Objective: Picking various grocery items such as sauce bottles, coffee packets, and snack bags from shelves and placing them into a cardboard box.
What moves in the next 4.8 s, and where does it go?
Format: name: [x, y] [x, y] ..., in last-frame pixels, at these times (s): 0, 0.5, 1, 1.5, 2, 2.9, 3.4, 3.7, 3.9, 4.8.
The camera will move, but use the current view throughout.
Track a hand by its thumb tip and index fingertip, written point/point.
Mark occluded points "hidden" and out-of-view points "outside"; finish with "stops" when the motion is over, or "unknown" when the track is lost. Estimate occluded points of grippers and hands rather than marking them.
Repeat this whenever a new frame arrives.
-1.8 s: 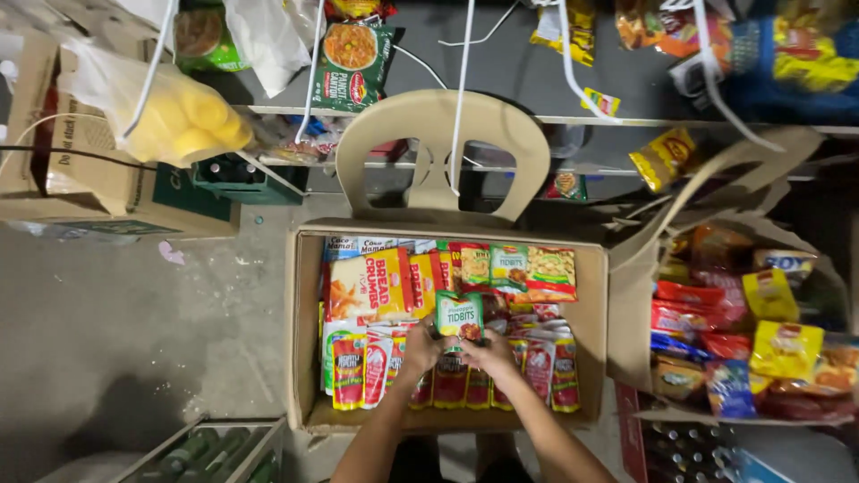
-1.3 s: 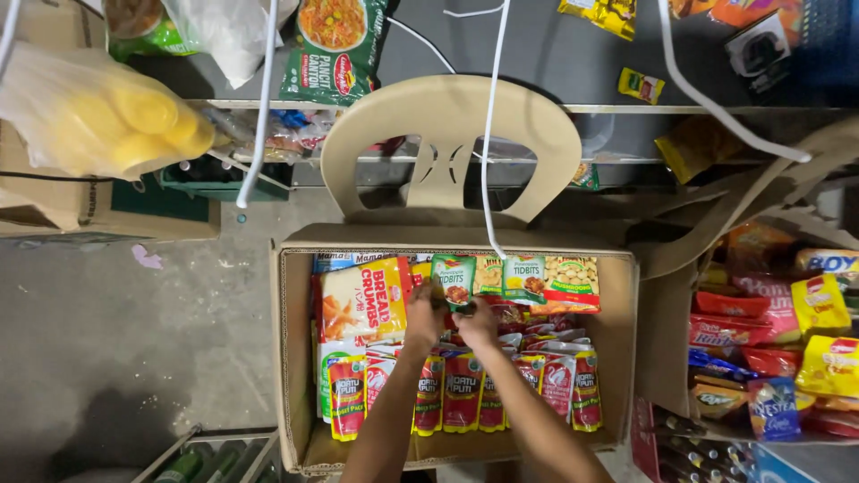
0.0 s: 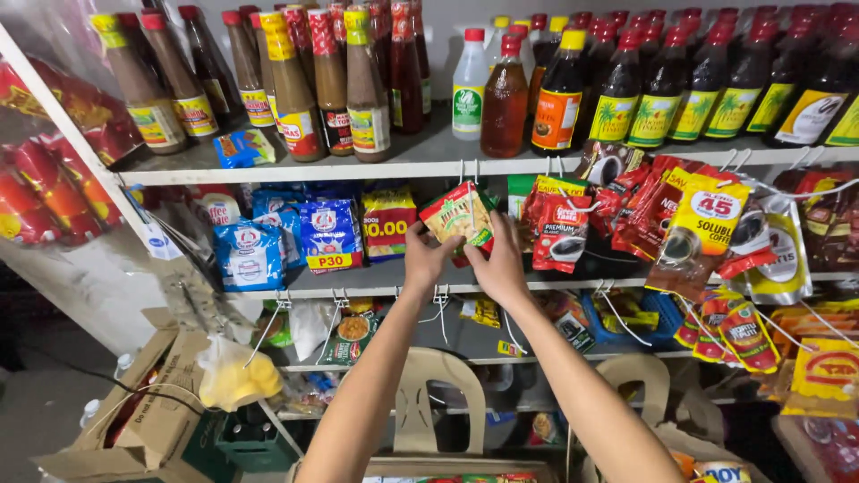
Jolly mushrooms pouch: [458, 219] [456, 231] [447, 255] [453, 269] [438, 348] outside outside hidden hidden hidden
green Del Monte Original tomato sauce pouch: hidden hidden [441, 223] [441, 223] [441, 223] [441, 223] [441, 223] [441, 223] [441, 223] [447, 257]
left hand: [459, 238]/[423, 221] [453, 236]/[432, 227] [440, 269]/[420, 253] [440, 289]/[419, 266] [414, 364]/[403, 333] outside outside [427, 433]/[428, 417] [451, 361]/[448, 347] [456, 283]/[434, 258]
right hand: [468, 246]/[497, 210] [477, 238]/[486, 218] [469, 278]/[484, 250] [473, 294]/[489, 262] [430, 390]/[432, 347] outside outside [443, 466]/[441, 453] [464, 386]/[461, 381] [470, 262]/[467, 260]

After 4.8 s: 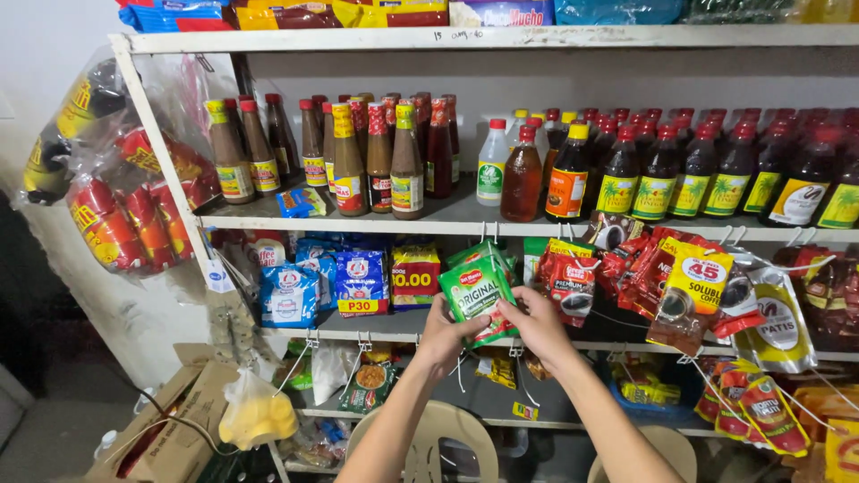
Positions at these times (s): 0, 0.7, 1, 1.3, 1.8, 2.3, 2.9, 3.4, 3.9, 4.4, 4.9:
green Del Monte Original tomato sauce pouch: [479, 293] [454, 362] [412, 474] outside outside outside hidden hidden hidden hidden hidden
green pineapple tidbits pouch: hidden [483, 275] [483, 275] [483, 275] [483, 275] [483, 275] [483, 275] [475, 277] [473, 277] [473, 306] [471, 314]
left hand: [486, 319]/[466, 295] [465, 392]/[440, 346] outside/[399, 457] outside outside outside [448, 372]/[445, 356] [471, 302]/[456, 293] [469, 298]/[464, 290] [469, 306]/[466, 296] [467, 312]/[460, 299]
right hand: [500, 300]/[497, 299] [478, 387]/[476, 366] outside/[425, 473] outside outside outside [465, 439]/[461, 430] [481, 306]/[503, 269] [485, 292]/[490, 287] [499, 320]/[493, 313] [503, 323]/[494, 316]

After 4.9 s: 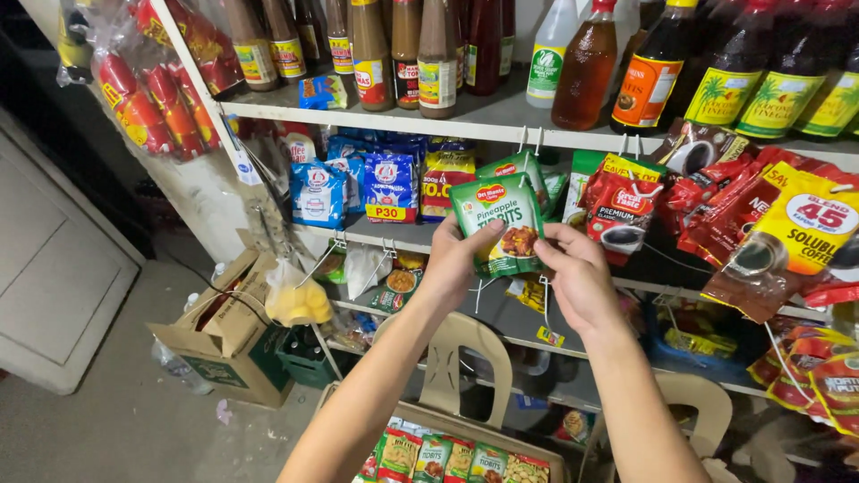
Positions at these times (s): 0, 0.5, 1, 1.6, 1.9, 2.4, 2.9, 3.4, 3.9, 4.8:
green pineapple tidbits pouch: [499, 225] [509, 236] [477, 250] [337, 404] [334, 432] [327, 438] [328, 421] [319, 407] stops
green pineapple tidbits pouch: [519, 170] [519, 170] [519, 170] [519, 170] [519, 170] [519, 170] [519, 170] [519, 170] [519, 170] [526, 213]
left hand: [497, 222]/[492, 207] [498, 204]/[505, 193] [479, 212]/[495, 199] [358, 396]/[362, 374] [334, 460]/[337, 447] [326, 469]/[316, 452] [324, 459]/[321, 440] [380, 397]/[388, 384] [509, 257]/[517, 235] [516, 192]/[517, 174]
right hand: [540, 241]/[531, 232] [531, 207]/[534, 178] [506, 208]/[506, 179] [347, 440]/[353, 424] [330, 473]/[337, 462] [329, 471]/[352, 470] [339, 482]/[344, 482] [438, 464]/[442, 458] [541, 273]/[541, 267] [536, 196]/[545, 183]

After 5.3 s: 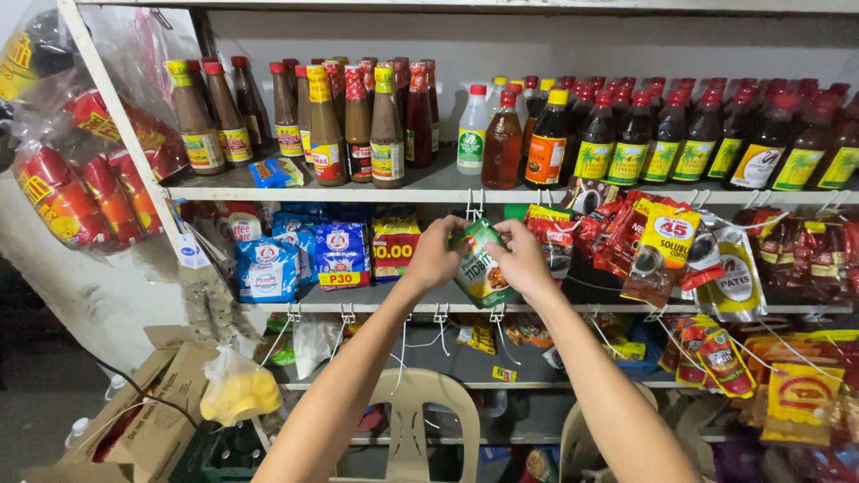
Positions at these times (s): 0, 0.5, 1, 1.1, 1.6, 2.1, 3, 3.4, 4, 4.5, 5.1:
green pineapple tidbits pouch: [481, 266] [481, 271] [483, 279] [480, 279] [484, 296] [481, 335] outside outside outside stops
left hand: [467, 244]/[467, 226] [476, 227]/[478, 221] [493, 244]/[480, 235] [495, 246]/[480, 238] [491, 252]/[483, 240] [485, 300]/[466, 254] outside outside outside [491, 374]/[494, 366] [542, 256]/[525, 236]
right hand: [486, 245]/[491, 233] [491, 244]/[485, 224] [497, 233]/[486, 235] [496, 237]/[486, 234] [497, 252]/[490, 250] [483, 354]/[482, 326] outside outside outside [524, 381]/[519, 371] [554, 277]/[564, 258]

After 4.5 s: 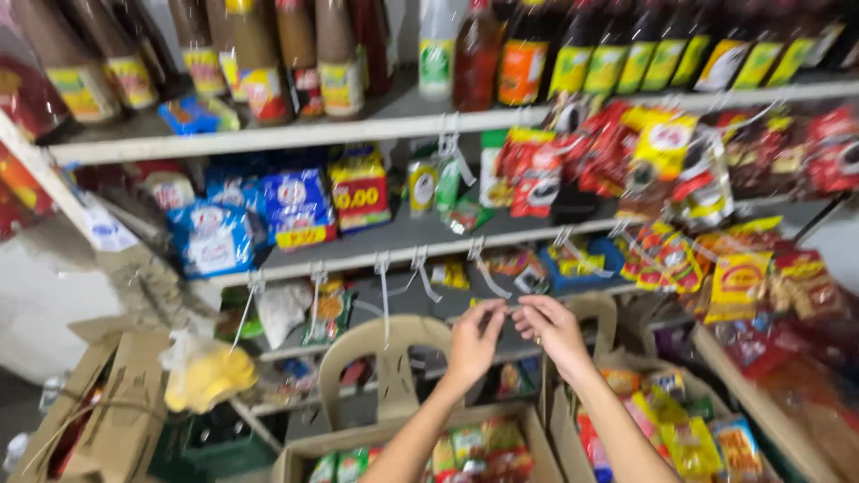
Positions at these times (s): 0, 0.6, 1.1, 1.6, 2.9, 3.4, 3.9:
red Great Taste coffee packet: [536, 174] [530, 171] [570, 177] [542, 333] [521, 477] [531, 408] hidden
left hand: [500, 313]/[501, 304] [539, 181]/[519, 161] [570, 175]/[558, 166] [542, 326]/[533, 318] outside [501, 374]/[494, 362] [536, 176]/[510, 156]
right hand: [527, 313]/[520, 304] [551, 203]/[557, 181] [591, 200]/[600, 182] [559, 357]/[558, 331] outside/[535, 462] [540, 352]/[537, 342] [541, 190]/[544, 177]

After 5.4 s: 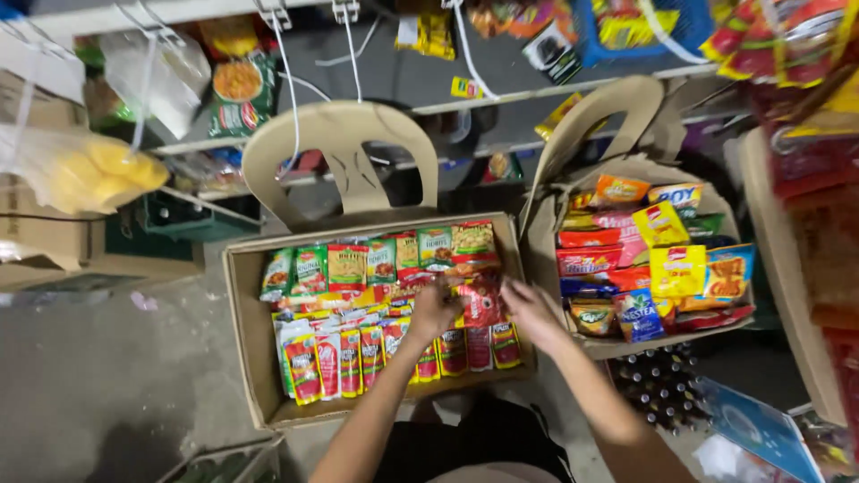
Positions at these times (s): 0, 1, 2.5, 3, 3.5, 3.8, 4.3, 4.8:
red Nescafe coffee packet: [476, 298] [463, 290] hidden hidden [468, 280] stops
red Nescafe packet with yellow top: hidden hidden outside outside hidden [476, 214] [437, 307] [418, 293]
left hand: [468, 300]/[460, 282] [441, 287]/[437, 279] outside outside unknown
right hand: [504, 287]/[501, 279] [491, 281]/[481, 273] outside outside outside [508, 237]/[522, 203] [453, 307]/[463, 294] [440, 315]/[434, 291]

